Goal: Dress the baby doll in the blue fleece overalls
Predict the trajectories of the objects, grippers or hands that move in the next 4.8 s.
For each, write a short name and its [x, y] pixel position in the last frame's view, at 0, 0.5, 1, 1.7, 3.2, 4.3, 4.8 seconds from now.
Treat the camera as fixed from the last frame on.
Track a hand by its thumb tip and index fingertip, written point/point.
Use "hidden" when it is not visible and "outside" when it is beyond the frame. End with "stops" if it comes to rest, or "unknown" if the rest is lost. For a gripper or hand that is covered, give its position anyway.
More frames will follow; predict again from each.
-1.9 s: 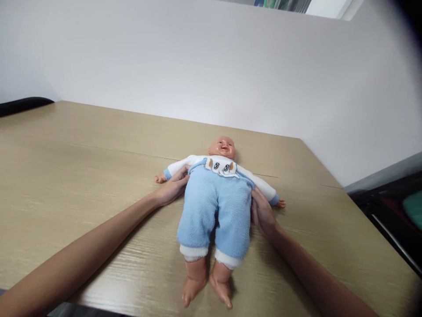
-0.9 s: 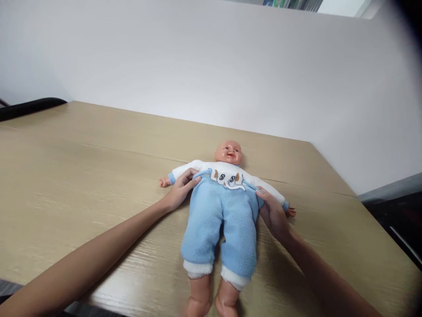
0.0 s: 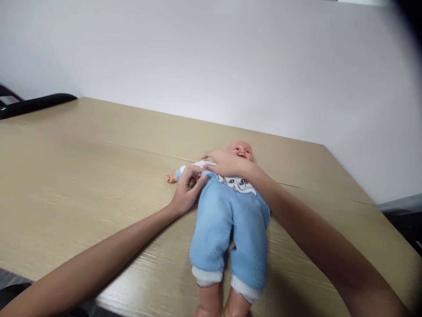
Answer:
left hand: [206, 175]/[205, 176] [207, 177]/[206, 179] [196, 182]/[198, 178] [201, 162]/[197, 166] [219, 160]/[219, 161] [231, 157]/[233, 158] [264, 185]/[260, 179]
right hand: [207, 163]/[203, 161] [196, 162]/[193, 159] [213, 165]/[199, 162] [213, 168]/[215, 171] [231, 165]/[235, 168] [276, 211]/[280, 194] [292, 202]/[300, 190]

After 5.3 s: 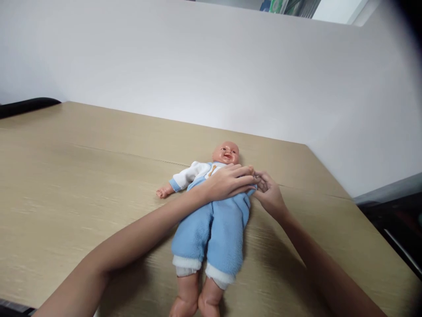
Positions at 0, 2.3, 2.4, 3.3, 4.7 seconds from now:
left hand: [253, 189]/[255, 185] [236, 171]/[240, 168] [237, 171]/[240, 168] [240, 173]/[239, 171] [244, 186]/[250, 184]

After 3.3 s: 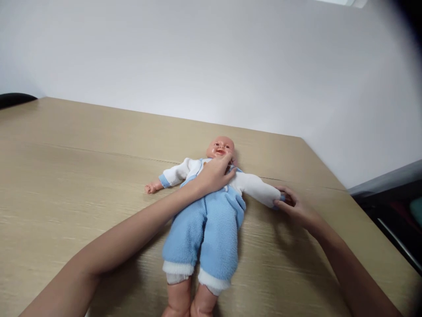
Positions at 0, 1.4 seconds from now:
left hand: [235, 169]/[234, 167] [239, 184]/[246, 181]
right hand: [271, 200]/[271, 190] [256, 201]/[259, 192]

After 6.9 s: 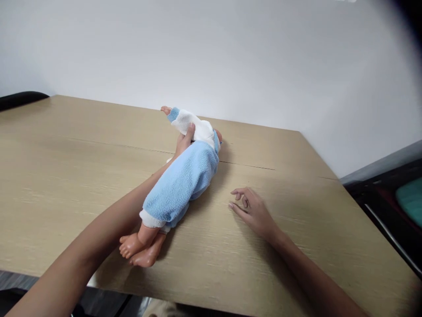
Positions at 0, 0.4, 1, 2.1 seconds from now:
baby doll in white top: hidden [200, 170] [204, 176] [218, 183]
blue fleece overalls: hidden [192, 184] [199, 192] [217, 202]
right hand: [233, 203]/[233, 196] [234, 204]/[232, 197] [233, 203]/[232, 199] [271, 174]/[257, 172]

